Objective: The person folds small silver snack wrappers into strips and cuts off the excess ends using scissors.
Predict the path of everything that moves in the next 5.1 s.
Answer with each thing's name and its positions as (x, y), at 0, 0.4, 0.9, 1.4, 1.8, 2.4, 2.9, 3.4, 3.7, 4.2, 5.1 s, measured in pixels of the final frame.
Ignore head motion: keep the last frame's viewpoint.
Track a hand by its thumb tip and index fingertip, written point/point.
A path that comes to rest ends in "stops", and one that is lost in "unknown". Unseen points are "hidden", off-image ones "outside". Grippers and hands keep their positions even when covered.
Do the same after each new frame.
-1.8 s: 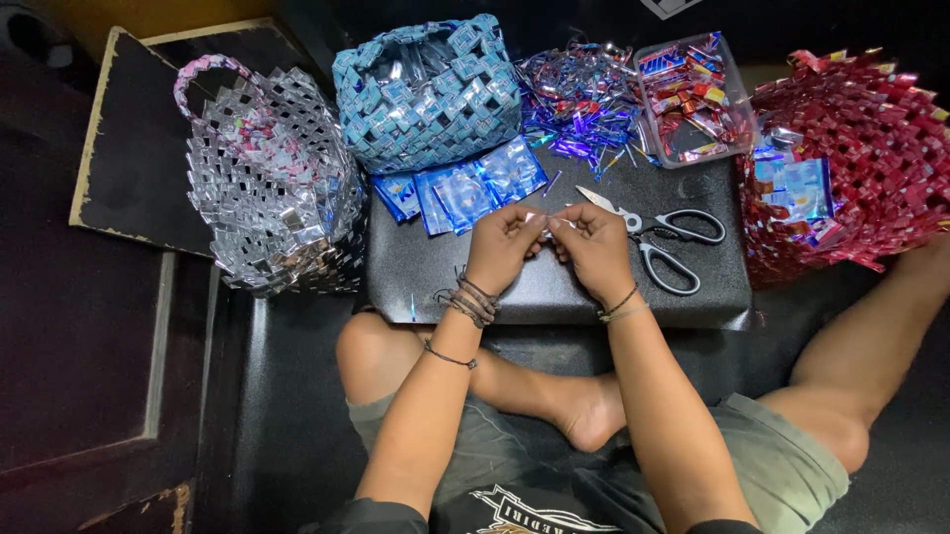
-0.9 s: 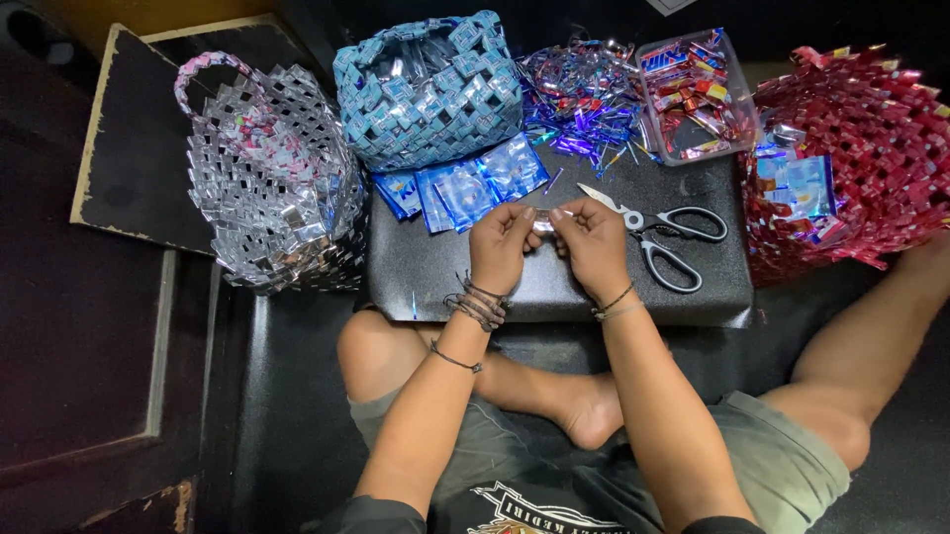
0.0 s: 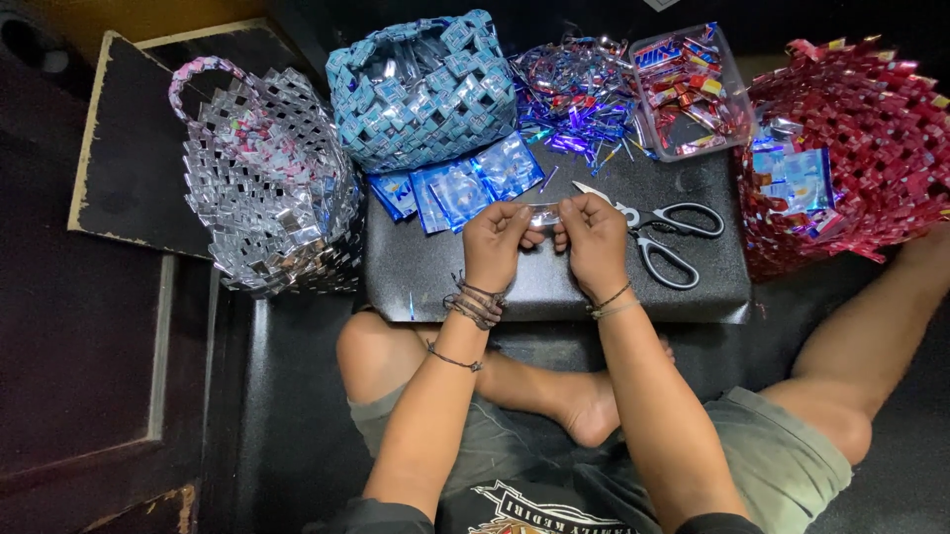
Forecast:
small silver snack wrapper: (545, 215) (549, 211) (542, 211) (547, 209) (555, 201) (563, 204) (559, 209) (567, 204) (555, 210) (544, 208) (543, 202)
left hand: (525, 212)/(529, 212) (529, 212)/(530, 212) (540, 213)/(538, 213) (533, 204)/(545, 206) (549, 198)/(556, 205) (542, 199)/(558, 204) (534, 198)/(561, 213) (560, 195)/(561, 211) (532, 193)/(556, 210) (524, 194)/(541, 208) (535, 204)/(542, 210)
right hand: (566, 201)/(559, 212) (541, 217)/(548, 215) (552, 207)/(551, 218) (561, 200)/(549, 216) (567, 200)/(553, 214) (576, 196)/(562, 208) (586, 195)/(572, 206) (587, 197)/(572, 207) (582, 199)/(563, 215) (548, 215)/(552, 198) (568, 192)/(563, 191)

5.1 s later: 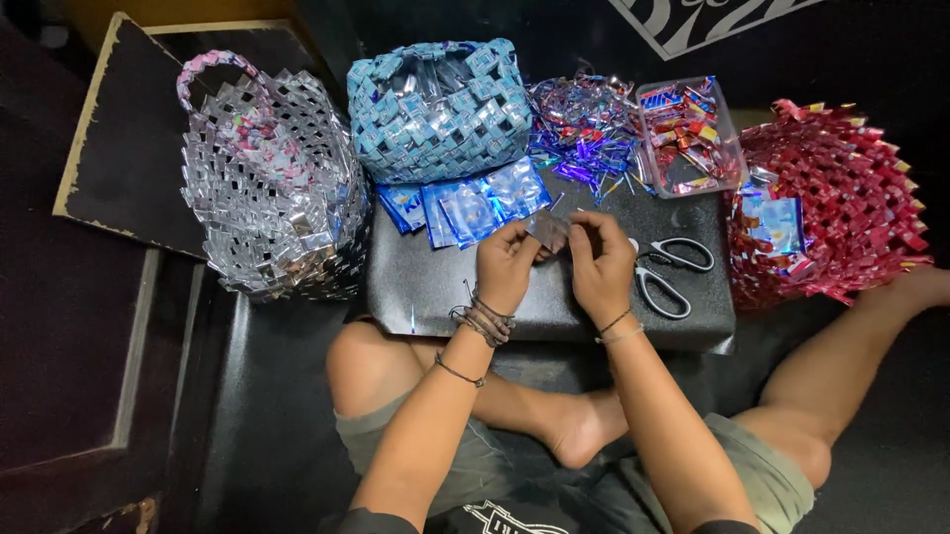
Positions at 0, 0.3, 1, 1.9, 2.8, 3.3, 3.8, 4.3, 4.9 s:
small silver snack wrapper: (548, 230) (545, 233) (541, 227) (549, 240) (579, 304) (593, 334) (605, 342) (623, 367) (623, 397)
left hand: (539, 232)/(545, 237) (537, 232)/(543, 241) (531, 233)/(539, 242) (538, 236)/(536, 212) (554, 286)/(556, 282) (571, 335)/(574, 308) (581, 332)/(579, 325) (609, 348)/(623, 347) (619, 399)/(612, 392)
right hand: (575, 223)/(570, 222) (561, 237)/(559, 225) (557, 243)/(556, 222) (567, 244)/(566, 253) (564, 303)/(592, 288) (610, 324)/(626, 324) (628, 334)/(641, 334) (647, 351)/(645, 351) (622, 386)/(643, 388)

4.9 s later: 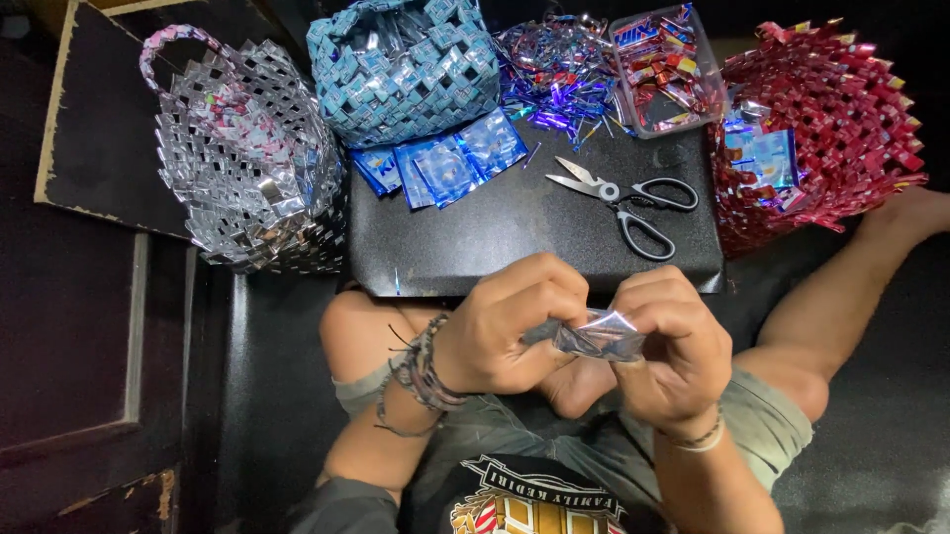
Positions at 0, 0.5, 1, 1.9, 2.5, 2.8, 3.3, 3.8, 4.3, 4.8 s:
small silver snack wrapper: (598, 335) (586, 308) (591, 294) (584, 273) (567, 240) (568, 234) (572, 235) (565, 239) (573, 240) (565, 242)
left hand: (593, 336)/(586, 330) (561, 345)/(554, 306) (560, 287)/(563, 281) (556, 267)/(550, 268) (573, 254)/(571, 225) (563, 229)/(568, 220) (564, 229)/(572, 223) (537, 226)/(562, 242) (576, 230)/(579, 234) (544, 229)/(562, 245)
right hand: (599, 325)/(621, 327) (637, 341)/(629, 320) (628, 302)/(609, 271) (621, 273)/(622, 270) (589, 240)/(603, 198) (574, 230)/(580, 210) (560, 234)/(565, 218) (559, 241)/(561, 228) (569, 244)/(567, 234) (563, 237)/(561, 231)

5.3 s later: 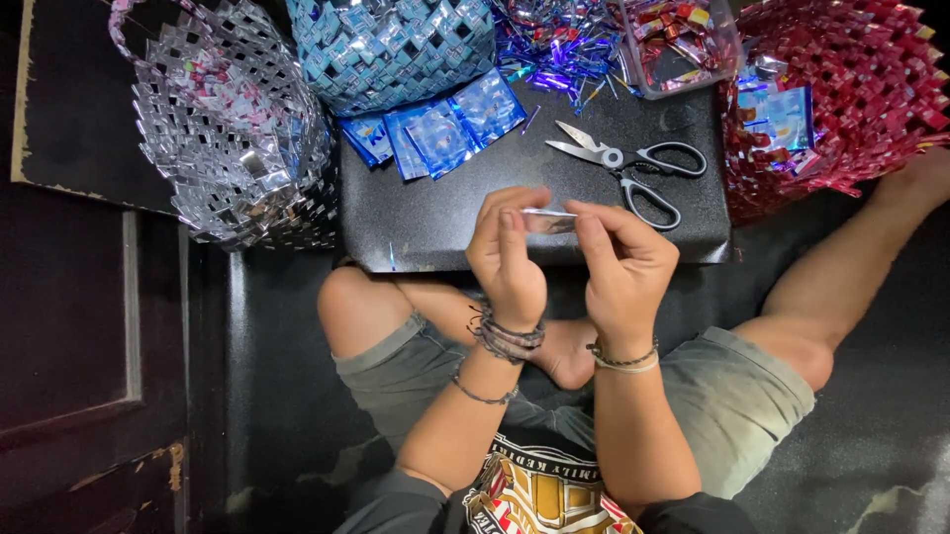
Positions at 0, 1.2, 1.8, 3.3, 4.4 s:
small silver snack wrapper: (548, 221) (549, 204) (542, 176) (536, 175) (541, 185)
left hand: (508, 203)/(549, 198) (541, 200)/(539, 195) (527, 177)/(529, 164) (518, 150)/(533, 164) (541, 167)/(530, 195)
right hand: (583, 218)/(572, 208) (562, 203)/(564, 190) (558, 173)/(555, 161) (559, 178)/(551, 167) (566, 182)/(554, 175)

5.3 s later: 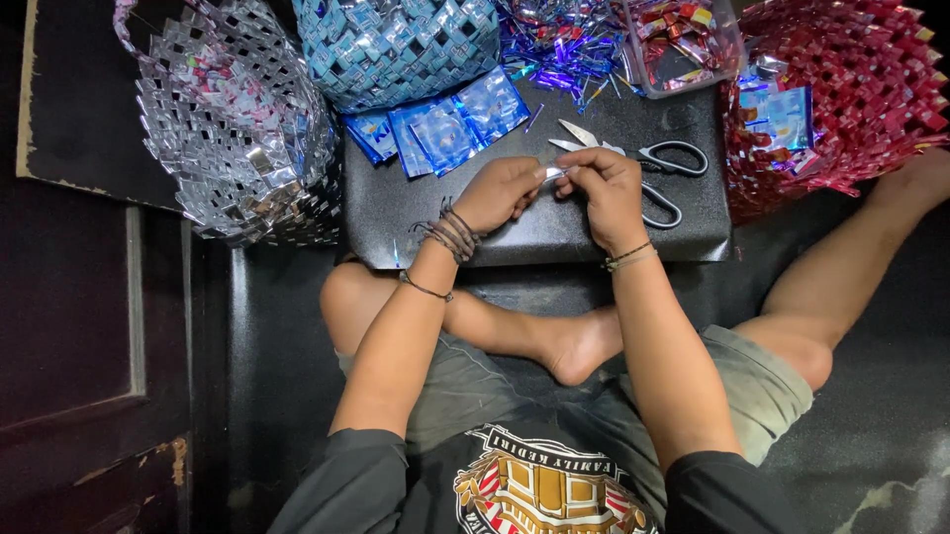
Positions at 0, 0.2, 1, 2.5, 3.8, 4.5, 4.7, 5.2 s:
left hand: (543, 171)/(532, 199) (540, 173)/(534, 200) (541, 156)/(540, 196) (525, 174)/(528, 194) (537, 151)/(547, 191) (527, 173)/(537, 194) stops
right hand: (573, 169)/(560, 159) (579, 166)/(560, 151) (552, 167)/(557, 172) (559, 157)/(560, 169) (556, 154)/(557, 165) (561, 145)/(556, 166) (570, 141)/(557, 165) (546, 156)/(551, 163)

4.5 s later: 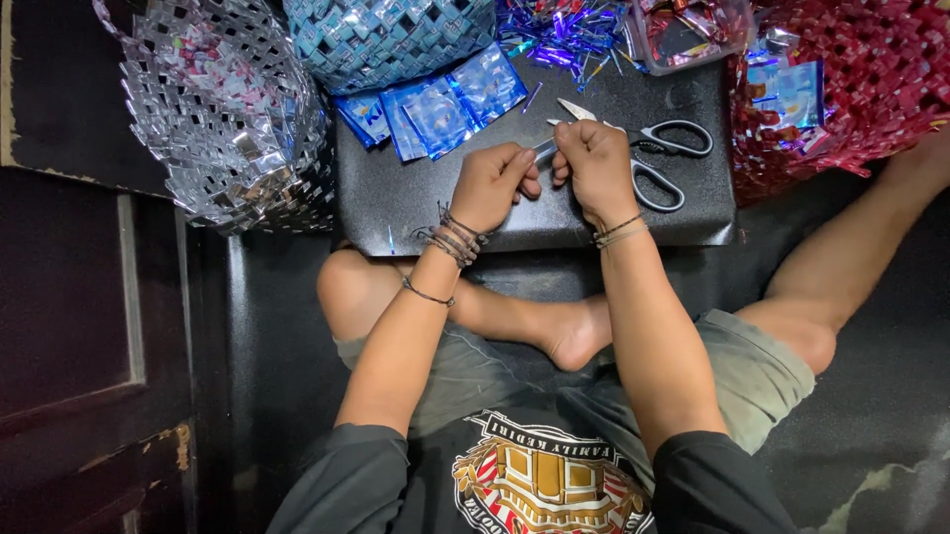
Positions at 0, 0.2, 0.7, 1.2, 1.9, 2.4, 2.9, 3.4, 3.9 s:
small silver snack wrapper: (545, 151) (544, 148) (540, 152) (547, 145) (534, 140) (528, 141) stops
left hand: (527, 154)/(537, 176) (526, 153)/(536, 175) (528, 149)/(538, 173) (530, 151)/(539, 175) (527, 154)/(531, 147) (518, 151)/(525, 148) stops
right hand: (562, 124)/(557, 147) (571, 120)/(558, 145) (546, 136)/(551, 143) (571, 120)/(556, 142) (557, 142)/(558, 129) (547, 151)/(546, 141) (544, 156)/(539, 145) (541, 151)/(536, 142) (543, 159)/(538, 155)

